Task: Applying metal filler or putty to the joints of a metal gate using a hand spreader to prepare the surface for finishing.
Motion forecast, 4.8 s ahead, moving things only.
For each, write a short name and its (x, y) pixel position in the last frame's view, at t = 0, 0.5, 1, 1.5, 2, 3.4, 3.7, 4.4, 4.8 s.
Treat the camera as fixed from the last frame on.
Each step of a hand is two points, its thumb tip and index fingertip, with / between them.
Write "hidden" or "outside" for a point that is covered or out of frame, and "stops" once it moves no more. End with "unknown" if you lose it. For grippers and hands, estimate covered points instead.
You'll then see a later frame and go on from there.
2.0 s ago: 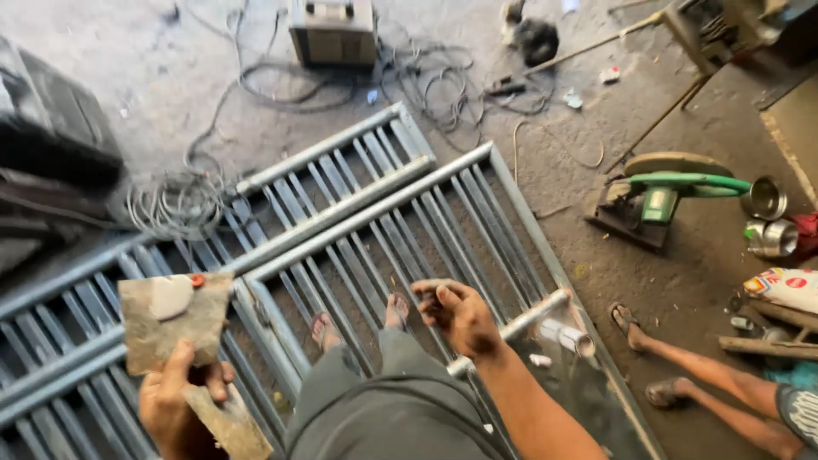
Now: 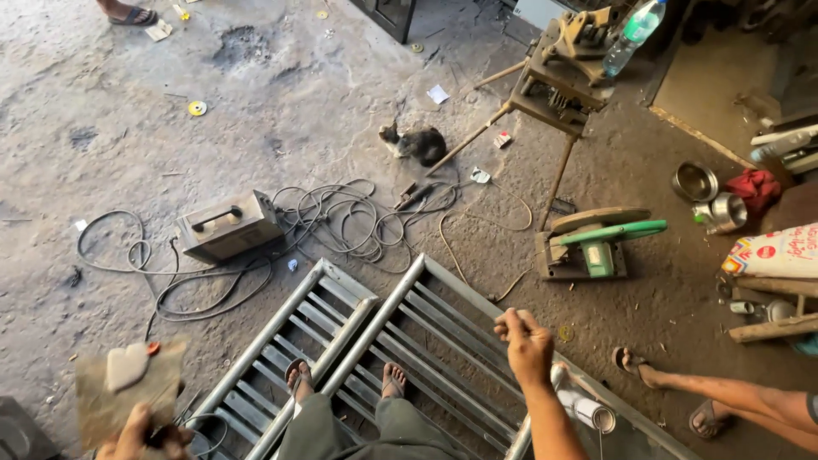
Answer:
metal mixing plate with putty: (129, 391) (80, 312) (136, 262) (233, 241) (354, 231) (375, 129) (411, 114) (444, 142) (419, 147)
flat metal hand spreader: hidden (116, 411) (126, 356) (217, 331) (372, 305) (473, 220) (432, 211) (416, 234) (453, 249)
left hand: (143, 403)/(159, 410) (92, 332)/(96, 353) (136, 283)/(123, 304) (230, 260)/(229, 273) (346, 245)/(350, 259) (350, 127)/(370, 144) (385, 117)/(413, 120) (417, 133)/(441, 156) (401, 148)/(403, 164)
right hand: (510, 313)/(498, 324) (491, 337)/(490, 356) (468, 396)/(480, 390) (378, 380)/(394, 340) (374, 324)/(395, 294) (470, 230)/(490, 228) (422, 220)/(434, 216) (422, 243)/(426, 234) (455, 255)/(479, 254)

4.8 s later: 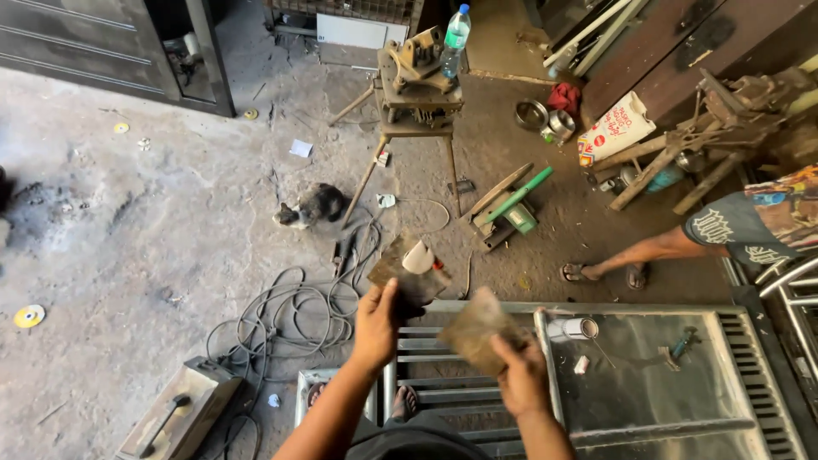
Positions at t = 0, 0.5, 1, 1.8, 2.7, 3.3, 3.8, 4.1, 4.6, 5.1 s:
metal mixing plate with putty: (409, 272) (405, 310) (404, 300) (392, 290) (365, 269) (392, 299) (401, 312) stops
flat metal hand spreader: (483, 332) (461, 294) (439, 290) (426, 267) (439, 320) (474, 301) (466, 323) (462, 324) (450, 319) (456, 311)
left hand: (394, 283)/(404, 295) (392, 293)/(396, 303) (392, 288)/(402, 298) (380, 276)/(374, 297) (347, 260)/(357, 271) (375, 289)/(390, 288) (393, 302)/(382, 325) (390, 304)/(399, 316) (390, 302)/(398, 313) (390, 302)/(399, 307)
right hand: (494, 340)/(502, 320) (482, 317)/(435, 296) (439, 325)/(404, 314) (468, 314)/(442, 294) (458, 333)/(421, 323) (496, 327)/(450, 298) (480, 357)/(437, 329) (491, 365)/(438, 334) (475, 352)/(425, 329) (483, 344)/(435, 321)

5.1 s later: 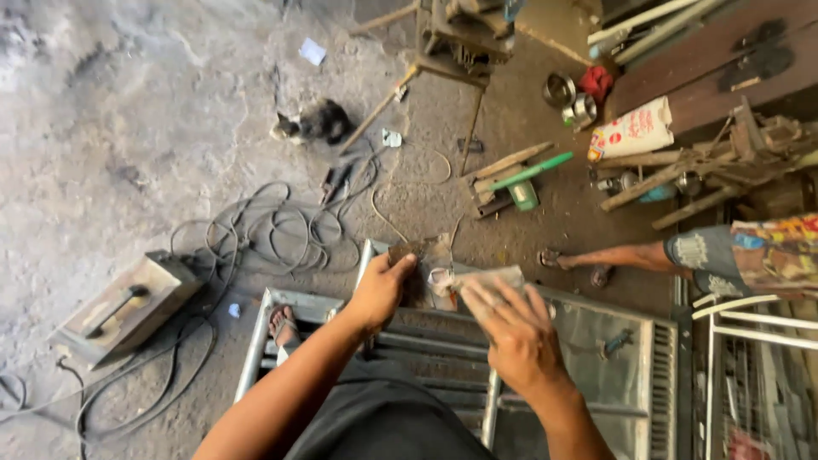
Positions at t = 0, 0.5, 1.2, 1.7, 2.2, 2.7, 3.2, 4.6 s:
metal mixing plate with putty: (423, 271) (426, 273) (433, 279) (428, 280) (425, 282) (427, 284) (426, 285) (441, 283)
flat metal hand spreader: (488, 285) (483, 286) (485, 291) (478, 300) (473, 302) (474, 298) (470, 303) (491, 290)
left hand: (413, 256)/(420, 263) (417, 255)/(416, 269) (427, 261)/(430, 276) (421, 261)/(423, 276) (420, 261)/(428, 272) (422, 263)/(422, 277) (421, 262)/(417, 281) (436, 264)/(444, 282)
right hand: (504, 323)/(466, 291) (495, 321)/(458, 287) (499, 325)/(463, 289) (487, 332)/(453, 303) (487, 335)/(449, 304) (488, 331)/(452, 300) (489, 345)/(447, 306) (517, 329)/(466, 301)

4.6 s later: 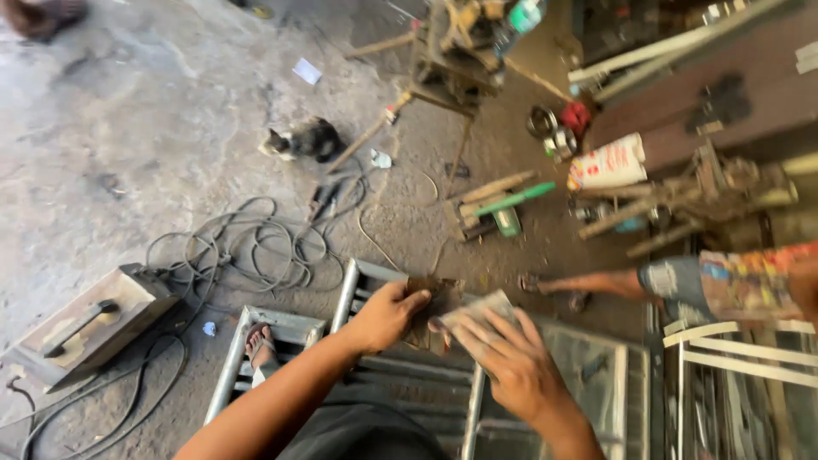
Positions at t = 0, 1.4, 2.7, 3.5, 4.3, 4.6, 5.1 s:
metal mixing plate with putty: (432, 310) (442, 310) (450, 294) (450, 285) (484, 324) (477, 337) (409, 289)
flat metal hand spreader: (481, 319) (480, 313) (490, 313) (496, 322) (597, 405) (575, 402) (483, 385)
left hand: (428, 291)/(434, 309) (439, 292)/(430, 311) (448, 278)/(446, 295) (435, 275)/(437, 281) (478, 300)/(474, 307) (470, 311)/(471, 321) (400, 273)/(404, 277)
right hand: (504, 359)/(456, 330) (486, 346)/(450, 328) (501, 352)/(462, 331) (486, 333)/(482, 307) (582, 373)/(548, 332) (556, 368)/(522, 338) (463, 353)/(443, 344)

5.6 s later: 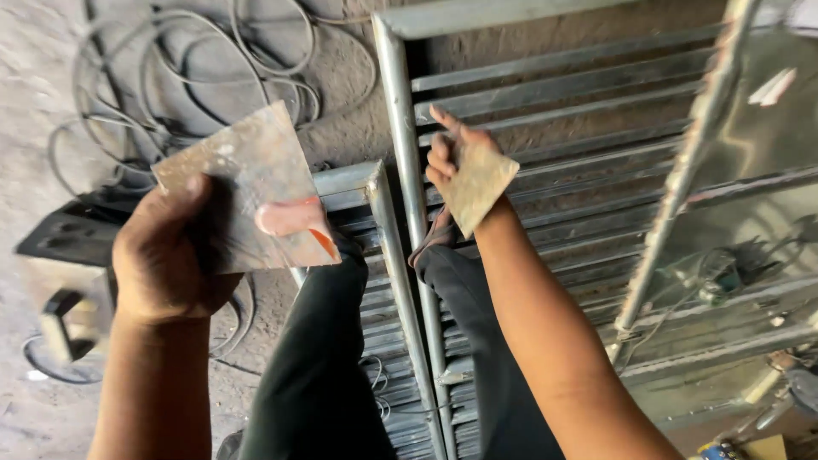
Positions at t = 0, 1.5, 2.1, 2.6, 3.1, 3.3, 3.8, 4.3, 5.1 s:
metal mixing plate with putty: (249, 194) (266, 168) (263, 171) stops
flat metal hand spreader: (478, 187) (381, 166) (375, 157) (372, 151) (371, 149) (390, 157) (373, 150) (378, 153) (401, 180)
left hand: (197, 184)/(234, 155) (248, 151)/(246, 164) (247, 153)/(225, 173) (242, 153)/(240, 168) (244, 156)/(247, 166) (244, 155)/(246, 170) (247, 159)/(257, 165) (245, 159)/(252, 166) (251, 160)/(259, 164)
right hand: (463, 129)/(433, 112) (351, 152)/(330, 136) (345, 149)/(326, 138) (341, 145)/(323, 135) (340, 145)/(323, 137) (361, 149)/(332, 141) (342, 145)/(322, 139) (347, 145)/(325, 132) (375, 167)/(348, 145)

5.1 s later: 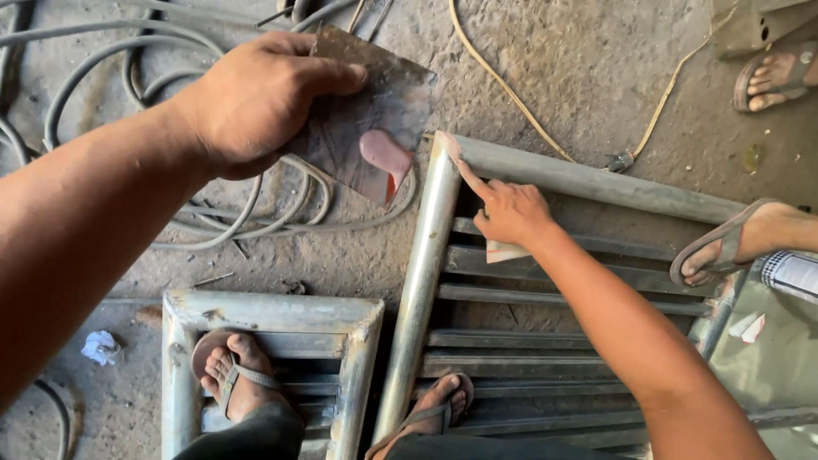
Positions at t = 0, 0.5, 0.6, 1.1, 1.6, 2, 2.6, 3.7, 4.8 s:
metal mixing plate with putty: (360, 118) (308, 162) (278, 189) (315, 196) (335, 176) (322, 130) (291, 136) (301, 148) (281, 152)
flat metal hand spreader: (506, 248) (490, 240) (480, 221) (485, 267) (452, 316) (449, 269) (466, 260) (467, 250) (464, 209)
left hand: (363, 79)/(371, 97) (295, 119)/(284, 165) (268, 152)/(285, 179) (301, 163)/(310, 175) (320, 141)/(331, 147) (295, 100)/(299, 110) (261, 110)/(259, 116) (271, 121)/(256, 139) (251, 127)/(241, 138)
right hand: (478, 211)/(459, 162) (468, 195)/(453, 150) (463, 178)/(451, 126) (468, 217)/(459, 171) (410, 251)/(375, 190) (454, 222)/(475, 174) (455, 218)/(471, 162) (470, 203)/(461, 173) (464, 166)/(440, 161)

